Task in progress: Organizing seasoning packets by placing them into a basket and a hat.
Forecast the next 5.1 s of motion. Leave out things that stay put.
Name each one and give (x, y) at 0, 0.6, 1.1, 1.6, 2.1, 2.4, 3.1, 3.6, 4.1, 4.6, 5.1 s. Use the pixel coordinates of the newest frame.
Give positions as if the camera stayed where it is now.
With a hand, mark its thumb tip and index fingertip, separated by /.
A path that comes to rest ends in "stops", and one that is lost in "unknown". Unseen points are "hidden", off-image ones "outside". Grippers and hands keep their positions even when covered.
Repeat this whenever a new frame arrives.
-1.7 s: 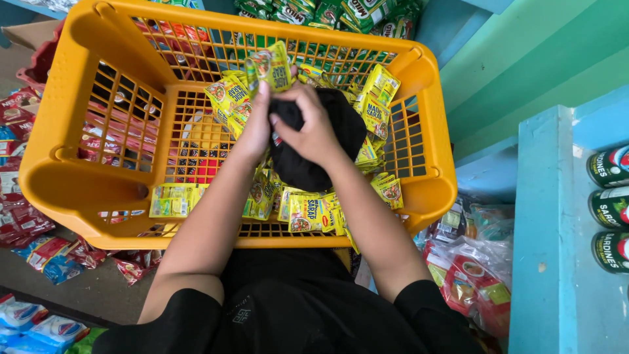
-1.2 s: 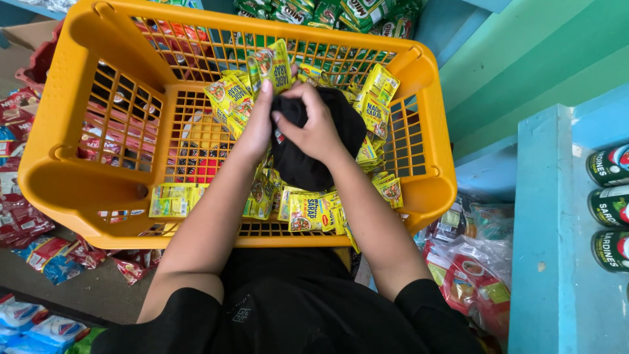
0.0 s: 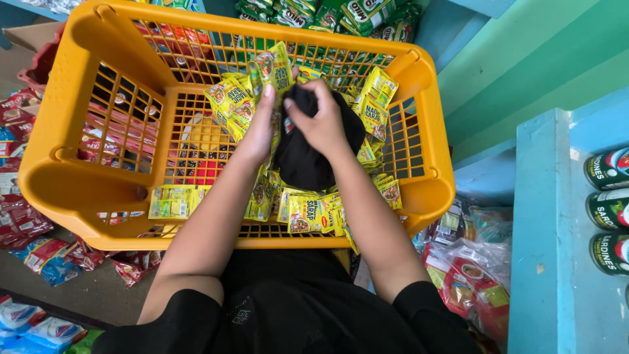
strip of yellow seasoning packets: (272, 71) (273, 69) (266, 68) (252, 71) (276, 78) (273, 75) (269, 74) stops
left hand: (269, 86)/(294, 69) (270, 82)/(295, 67) (256, 79)/(283, 65) (235, 77)/(265, 59) (290, 76)/(295, 78) (262, 67)/(292, 67) (251, 76)/(286, 66) (251, 76)/(289, 67) (252, 75)/(281, 63) (258, 78)/(285, 65) (257, 78)/(287, 65)
right hand: (286, 103)/(298, 88) (283, 110)/(291, 95) (275, 114)/(287, 97) (275, 124)/(282, 99) (296, 94)/(308, 80) (273, 124)/(279, 102) (283, 114)/(290, 100) (280, 121)/(286, 105) (274, 132)/(276, 113) (279, 123)/(283, 105) (280, 122)/(286, 104)

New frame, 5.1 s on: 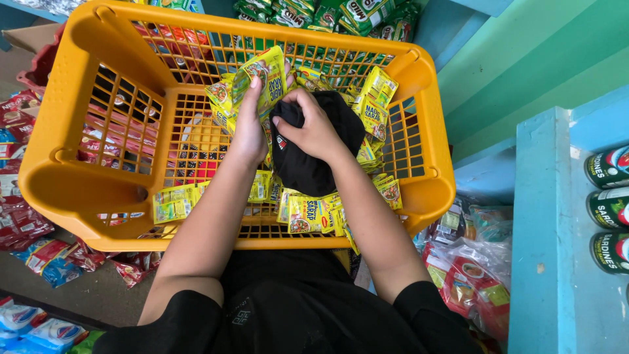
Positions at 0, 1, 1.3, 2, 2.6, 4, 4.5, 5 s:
strip of yellow seasoning packets: (265, 75) (266, 75) (266, 76) (279, 68) (261, 72) stops
left hand: (255, 80)/(285, 67) (277, 99)/(279, 68) (275, 107)/(275, 66) (301, 113)/(302, 91) (281, 89)/(296, 95) (285, 87)/(299, 96) (290, 82)/(305, 93) (288, 88)/(298, 98)
right hand: (278, 123)/(284, 106) (281, 121)/(288, 105) (281, 122)/(287, 106) (297, 98)/(306, 89) (279, 113)/(291, 94) (275, 120)/(282, 103) (272, 121)/(280, 102) (279, 113)/(286, 98)

